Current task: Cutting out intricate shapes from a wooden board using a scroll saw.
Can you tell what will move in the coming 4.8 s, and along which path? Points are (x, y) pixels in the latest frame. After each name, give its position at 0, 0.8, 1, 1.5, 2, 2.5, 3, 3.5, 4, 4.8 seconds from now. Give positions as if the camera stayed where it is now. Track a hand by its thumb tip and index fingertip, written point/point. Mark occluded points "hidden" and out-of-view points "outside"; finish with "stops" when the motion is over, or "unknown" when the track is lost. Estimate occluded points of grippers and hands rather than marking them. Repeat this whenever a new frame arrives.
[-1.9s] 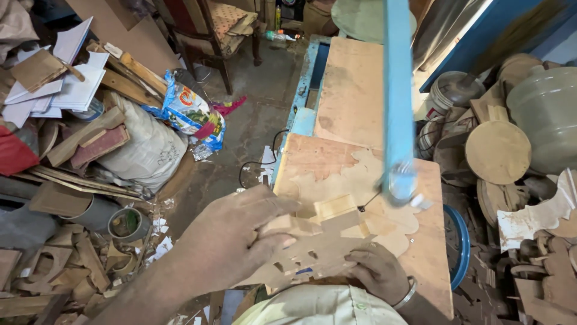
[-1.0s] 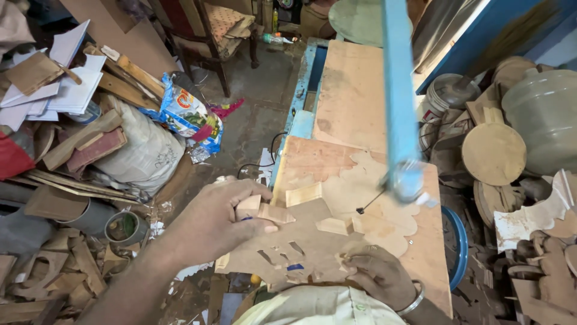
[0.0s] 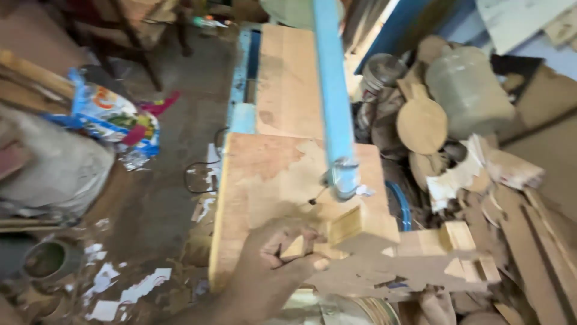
ornate wooden cutout with blue tape: (388, 267) (397, 260) (375, 256) (357, 236) (346, 239) (346, 245) stops
left hand: (320, 265)/(315, 238) (348, 297)/(356, 254) (338, 302)/(354, 259) (337, 290)/(342, 237) (329, 285)/(336, 235) (328, 288)/(337, 237) (329, 288)/(338, 237) (331, 287)/(338, 237) stops
right hand: outside/(418, 297) (448, 280)/(431, 280) (422, 264)/(409, 273) (405, 219)/(414, 209) (324, 205)/(323, 184) (324, 207)/(319, 187) (324, 206)/(321, 189) (324, 204)/(320, 183) (326, 205)/(321, 183) (328, 208)/(330, 198)

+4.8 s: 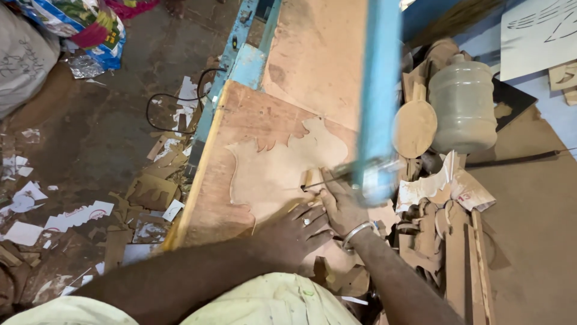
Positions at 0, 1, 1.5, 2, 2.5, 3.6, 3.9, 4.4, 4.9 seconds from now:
ornate wooden cutout with blue tape: (335, 240) (333, 241) (334, 241) (332, 242) (332, 243) (354, 270) (367, 276) (378, 276) (384, 290)
left hand: (315, 273)/(331, 231) (309, 277)/(328, 233) (307, 277)/(328, 231) (307, 277)/(327, 235) (304, 273)/(326, 232) (336, 251)/(340, 217) (345, 267)/(356, 232) (349, 272)/(375, 243) (331, 284)/(361, 257)
right hand: (324, 195)/(327, 184) (321, 194)/(322, 170) (323, 192)/(325, 170) (321, 195)/(324, 179) (324, 196)/(326, 180) (389, 261)/(390, 268) (410, 277)/(413, 278) (419, 285)/(429, 283) (450, 302)/(471, 280)

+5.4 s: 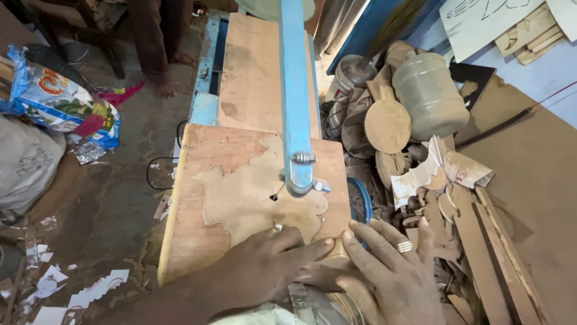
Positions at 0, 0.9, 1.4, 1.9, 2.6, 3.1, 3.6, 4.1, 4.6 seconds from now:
ornate wooden cutout with blue tape: (335, 266) (342, 266) (353, 253) (358, 240) (354, 223) (359, 220) (366, 226) (368, 231) (366, 236)
left hand: (298, 276)/(327, 242) (301, 269)/(308, 246) (276, 234)/(276, 195) (275, 248)/(276, 216) (269, 239)/(271, 210) (273, 237)/(276, 213) (283, 247)/(284, 217) (291, 238)/(284, 187) (350, 207)/(370, 169)
right hand: (341, 280)/(351, 234) (373, 265)/(388, 228) (427, 247)/(436, 224) (433, 227)/(437, 207) (430, 211)/(425, 191) (432, 205)/(423, 188) (438, 211)/(425, 192) (442, 220)/(432, 199) (443, 220)/(436, 199)

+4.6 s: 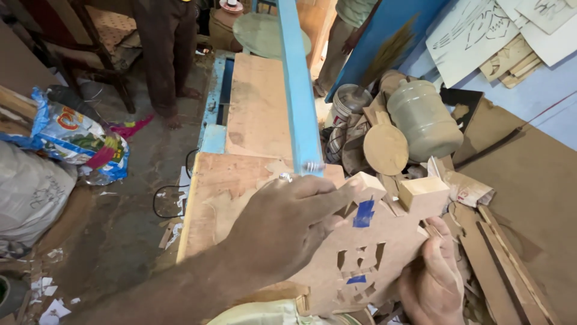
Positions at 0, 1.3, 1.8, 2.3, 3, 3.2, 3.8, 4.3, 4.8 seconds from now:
ornate wooden cutout with blue tape: (361, 255) (363, 247) (368, 246) (381, 231) (381, 223) (391, 219) (404, 213) (393, 219) (395, 222)
left hand: (339, 226)/(356, 189) (296, 236)/(294, 183) (307, 277)/(306, 228) (304, 279)/(287, 211) (314, 296)/(314, 239) (311, 299)/(314, 255) (304, 300)/(309, 249) (303, 294)/(307, 264) (305, 303)/(311, 264)
right hand: (437, 237)/(429, 216) (433, 239)/(431, 215) (442, 239)/(433, 215) (448, 228)/(428, 205) (437, 233)/(406, 216) (442, 231)/(411, 213) (456, 232)/(425, 214) (453, 233)/(423, 211) (453, 233)/(429, 209)

